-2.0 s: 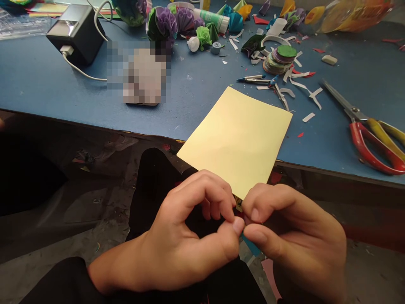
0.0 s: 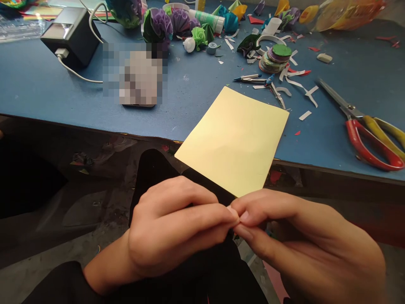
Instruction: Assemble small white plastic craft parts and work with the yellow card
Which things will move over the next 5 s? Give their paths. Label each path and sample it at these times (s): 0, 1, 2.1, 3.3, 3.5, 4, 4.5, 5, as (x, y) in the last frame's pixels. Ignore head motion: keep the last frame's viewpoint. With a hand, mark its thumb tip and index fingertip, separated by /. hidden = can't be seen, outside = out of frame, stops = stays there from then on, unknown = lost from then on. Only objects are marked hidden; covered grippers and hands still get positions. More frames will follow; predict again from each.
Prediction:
left hand: (231, 223)/(238, 217) (231, 215)/(241, 207) (234, 226)/(239, 222) (233, 242)/(237, 231) (236, 237)/(231, 234) (241, 234)/(242, 232) (238, 216)/(247, 220) (240, 215)/(250, 219)
right hand: (235, 223)/(243, 225) (243, 214)/(246, 213) (230, 233)/(236, 229) (234, 226)/(238, 227) (234, 226)/(244, 229) (234, 225)/(242, 219) (237, 220)/(240, 215) (239, 211)/(238, 208)

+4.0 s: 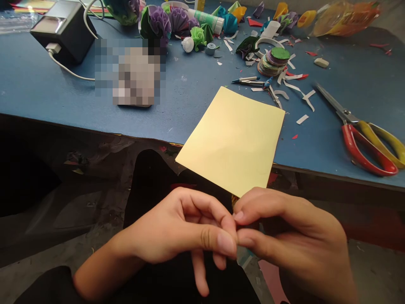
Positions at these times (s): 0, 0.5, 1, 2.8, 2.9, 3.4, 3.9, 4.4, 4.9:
left hand: (238, 247)/(239, 244) (234, 227)/(245, 233) (237, 225)/(247, 230) (218, 193)/(221, 200) (216, 191)/(221, 199) (227, 225)/(237, 210) (232, 210)/(236, 219) (227, 232)/(235, 223) (223, 232)/(219, 234)
right hand: (231, 235)/(239, 230) (234, 229)/(237, 226) (236, 219)/(235, 218) unknown

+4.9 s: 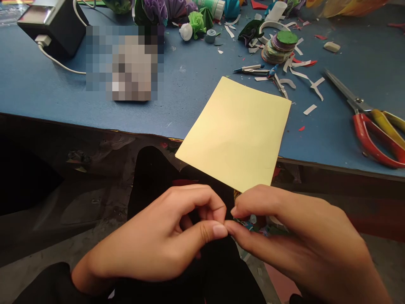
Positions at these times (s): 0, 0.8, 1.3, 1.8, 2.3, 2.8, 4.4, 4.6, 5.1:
left hand: (225, 229)/(221, 232) (231, 211)/(239, 213) (235, 227)/(240, 224) (225, 227)/(234, 224) (224, 233)/(229, 234) (226, 228)/(223, 232) (226, 205)/(231, 212) (223, 209)/(220, 210) (220, 204)/(212, 205)
right hand: (231, 219)/(239, 227) (234, 209)/(228, 210) (236, 211)/(228, 214) (236, 213)/(236, 218) (235, 226)/(229, 233) (231, 221)/(233, 219) unknown

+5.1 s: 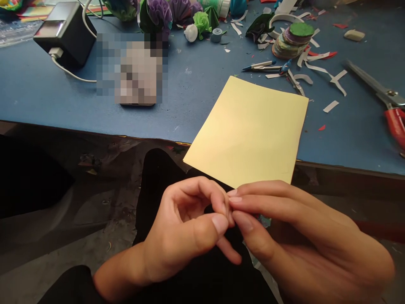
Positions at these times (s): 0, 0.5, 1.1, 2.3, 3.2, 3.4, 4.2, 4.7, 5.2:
left hand: (237, 219)/(227, 218) (231, 207)/(232, 207) (237, 213)/(239, 212) unknown
right hand: (232, 207)/(234, 209) (232, 205)/(228, 202) (235, 199)/(233, 206) (259, 205)/(255, 215) (252, 217)/(256, 216) (250, 219)/(256, 218) (237, 242)/(254, 230) (232, 239)/(244, 224) (231, 236)/(235, 223)

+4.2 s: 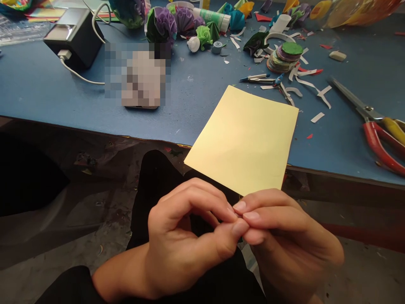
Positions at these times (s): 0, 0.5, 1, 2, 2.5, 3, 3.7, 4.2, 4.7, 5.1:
left hand: (240, 223)/(241, 227) (231, 221)/(235, 226) (236, 221)/(227, 223) (238, 226)/(231, 224) (230, 218)/(223, 230) (253, 241)/(239, 237) (263, 248)/(241, 250) (257, 244)/(240, 254) (254, 252)/(235, 263) (243, 273)/(239, 276)
right hand: (233, 234)/(248, 220) (229, 232)/(239, 217) (228, 229)/(232, 216) (229, 227)/(232, 220) (224, 228)/(228, 220) (273, 271)/(245, 251) (278, 265)/(238, 250) (254, 265)/(246, 255) (255, 270)/(249, 269) (311, 297)/(262, 300)

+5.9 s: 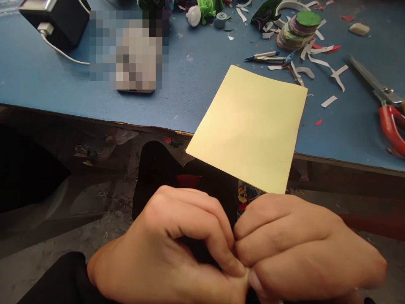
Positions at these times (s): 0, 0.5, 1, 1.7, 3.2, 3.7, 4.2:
left hand: (241, 287)/(223, 277) (240, 296)/(228, 280) (241, 289)/(235, 277) (230, 276)/(237, 254) (243, 257)/(238, 257) (245, 256)/(237, 253) (245, 261)/(238, 261)

